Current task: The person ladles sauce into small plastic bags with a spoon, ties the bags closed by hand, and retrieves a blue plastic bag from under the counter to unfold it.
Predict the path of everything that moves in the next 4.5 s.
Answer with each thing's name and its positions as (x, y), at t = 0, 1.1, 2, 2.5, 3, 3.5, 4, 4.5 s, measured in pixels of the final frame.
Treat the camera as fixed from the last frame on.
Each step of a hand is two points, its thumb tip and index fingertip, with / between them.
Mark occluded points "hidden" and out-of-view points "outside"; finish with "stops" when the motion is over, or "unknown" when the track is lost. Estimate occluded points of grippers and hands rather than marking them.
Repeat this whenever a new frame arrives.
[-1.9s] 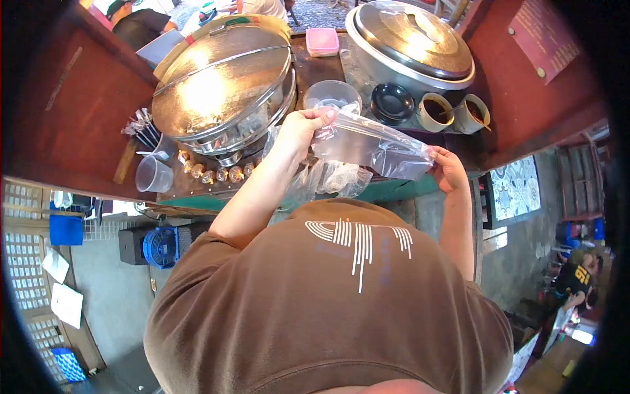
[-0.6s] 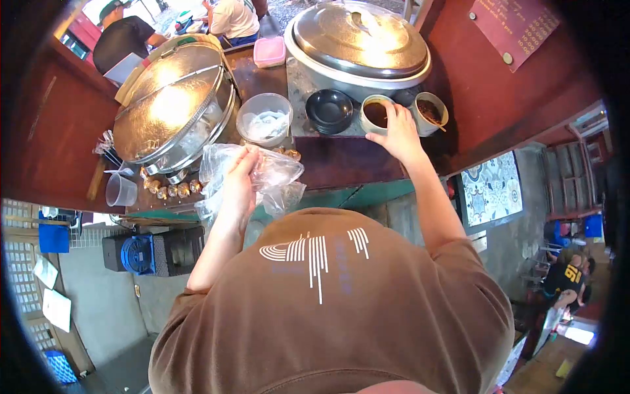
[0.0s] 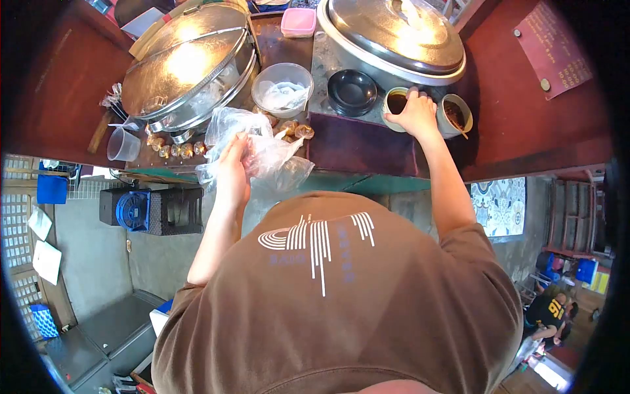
small clear plastic bag: (266, 155) (292, 138) (266, 128) (287, 130) (273, 123) (283, 129) (299, 160) (299, 152)
cream cup of chili oil: (398, 106) (357, 138) (366, 141) stops
left hand: (241, 138)/(249, 135) (292, 124)/(299, 122) (244, 131)/(238, 108) (271, 148)/(265, 120) (245, 127)/(233, 116) (260, 140)/(255, 121) (290, 144)/(301, 125) (299, 136)/(303, 127)
right hand: (390, 116)/(413, 94) (339, 143)/(353, 106) (301, 139)/(303, 130) (313, 126)/(320, 126) (313, 128)/(309, 114) (310, 125)/(308, 123) (308, 141)/(303, 129) (313, 142)/(311, 127)

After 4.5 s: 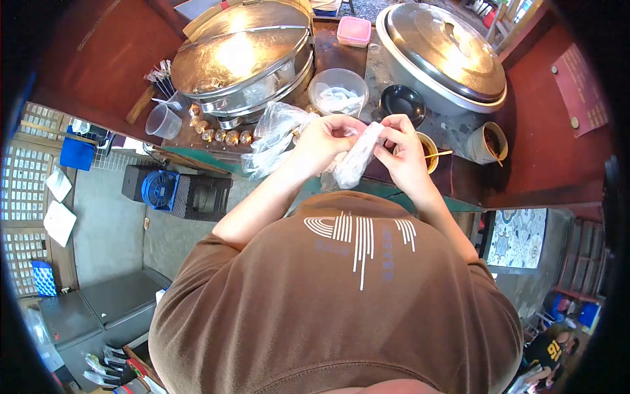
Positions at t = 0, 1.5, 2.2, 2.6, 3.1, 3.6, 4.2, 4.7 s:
small clear plastic bag: (358, 156) (356, 150) (355, 144) (352, 140) (372, 157) (372, 141) (382, 158) (383, 159)
left hand: (362, 141)/(366, 132) (356, 127)/(363, 124) (357, 127)/(373, 121) (356, 129)/(373, 124) (366, 138)/(384, 137) (364, 122)/(381, 121) (376, 142)/(390, 141) (377, 142)/(391, 142)
right hand: (372, 148)/(373, 133) (392, 125)/(376, 110) (356, 156)/(363, 138) (351, 166)/(357, 145) (378, 139)/(379, 120) (436, 154)/(446, 146) (441, 156)/(439, 155) (441, 164)/(441, 163)

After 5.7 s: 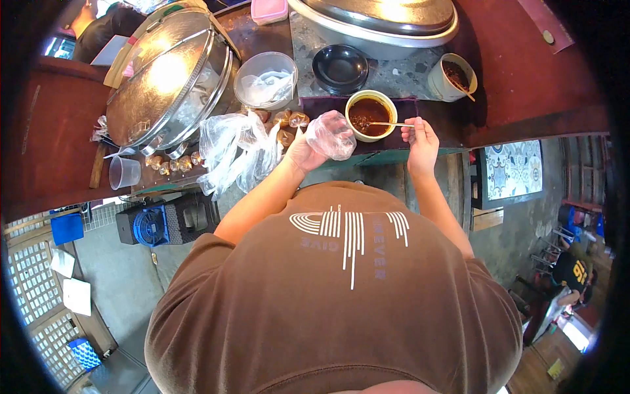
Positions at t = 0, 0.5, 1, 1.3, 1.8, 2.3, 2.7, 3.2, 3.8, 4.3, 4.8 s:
long gold spoon: (386, 124) (385, 120) (386, 120) (387, 121) (388, 122) (386, 119) (356, 136) (359, 135) (385, 115) (380, 123) (387, 122)
right hand: (420, 119)/(408, 121) (425, 119)/(413, 121) (426, 121)/(415, 121) (427, 121)/(416, 122) (427, 122)/(416, 123) (427, 121)/(416, 121) (376, 139)/(372, 139) (382, 141)/(380, 138) (423, 121)/(411, 120) (420, 124)/(408, 124) (426, 125)/(415, 124)

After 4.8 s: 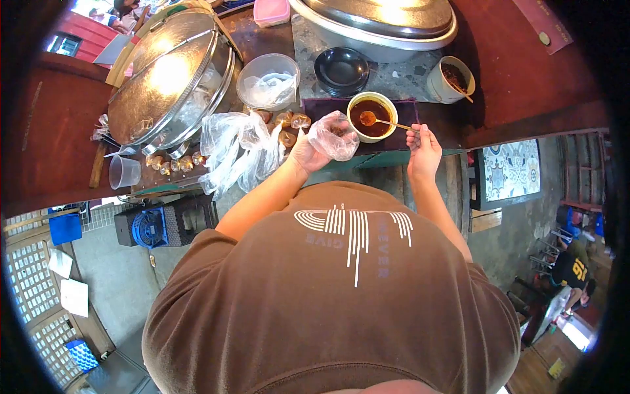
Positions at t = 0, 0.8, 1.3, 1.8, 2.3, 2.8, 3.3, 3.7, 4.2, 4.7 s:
long gold spoon: (388, 123) (360, 133) (375, 122) (379, 126) (385, 122) (370, 127) (365, 128) (372, 127) (379, 126) (384, 123)
right hand: (425, 126)/(415, 126) (389, 140)/(384, 140) (420, 125)/(408, 125) (414, 125)/(403, 126) (424, 126)/(413, 126) (411, 127)/(397, 126) (402, 132)/(390, 131) unknown

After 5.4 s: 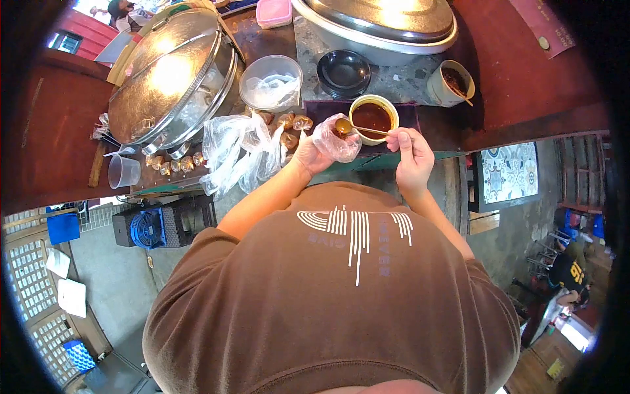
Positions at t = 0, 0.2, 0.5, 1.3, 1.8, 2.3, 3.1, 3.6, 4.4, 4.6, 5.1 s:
small clear plastic bag: (337, 140) (337, 140) (335, 139) (323, 137) (292, 132) (287, 145) (299, 103) (290, 92) (263, 98) (262, 104) (297, 156)
long gold spoon: (366, 129) (364, 130) (365, 130) (385, 126) (401, 134) stops
left hand: (328, 121)/(342, 117) (326, 121)/(343, 117) (324, 119)/(342, 117) (312, 116)/(326, 113) (270, 125)/(289, 107) (295, 161)/(277, 113) (296, 112)/(296, 97) (276, 123)/(264, 77) (270, 90)/(273, 80) (242, 83)/(243, 83) (294, 166)/(295, 148)
right hand: (403, 132)/(392, 133) (397, 139)/(390, 138) (407, 129)/(395, 129) (400, 122)/(405, 111) (321, 126)/(308, 141) (293, 113)/(294, 119) (301, 133)/(299, 127) (308, 120)/(310, 132) (279, 123)/(296, 144) (287, 124)/(304, 144) (301, 153)/(308, 167)

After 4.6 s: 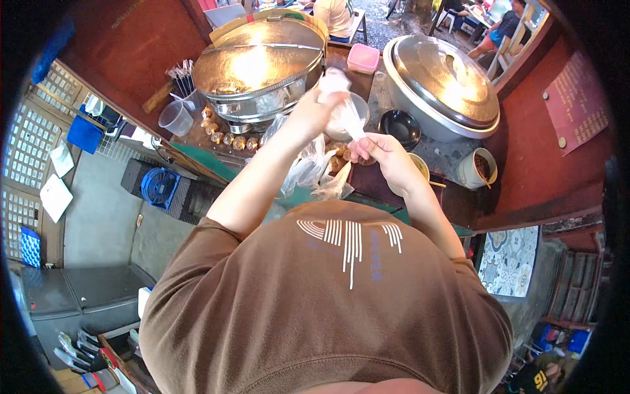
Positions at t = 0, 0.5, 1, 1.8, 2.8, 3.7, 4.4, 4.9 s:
small clear plastic bag: (348, 116) (354, 166) (368, 158) (351, 163) (341, 179) (352, 156) (356, 176) (362, 178)
left hand: (342, 95)/(339, 97) (349, 172)/(354, 160) (355, 170)/(361, 151) (359, 171)/(360, 179) (343, 149)/(355, 151) (343, 163)/(344, 155) (345, 183)/(343, 175) (364, 185)/(361, 181)
right hand: (361, 137)/(365, 158) (359, 164)/(357, 178) (355, 166)/(353, 155) (344, 145)/(343, 140) (367, 217)/(344, 184) (384, 161)/(357, 148) (361, 173)/(359, 165) (373, 170)/(369, 163)

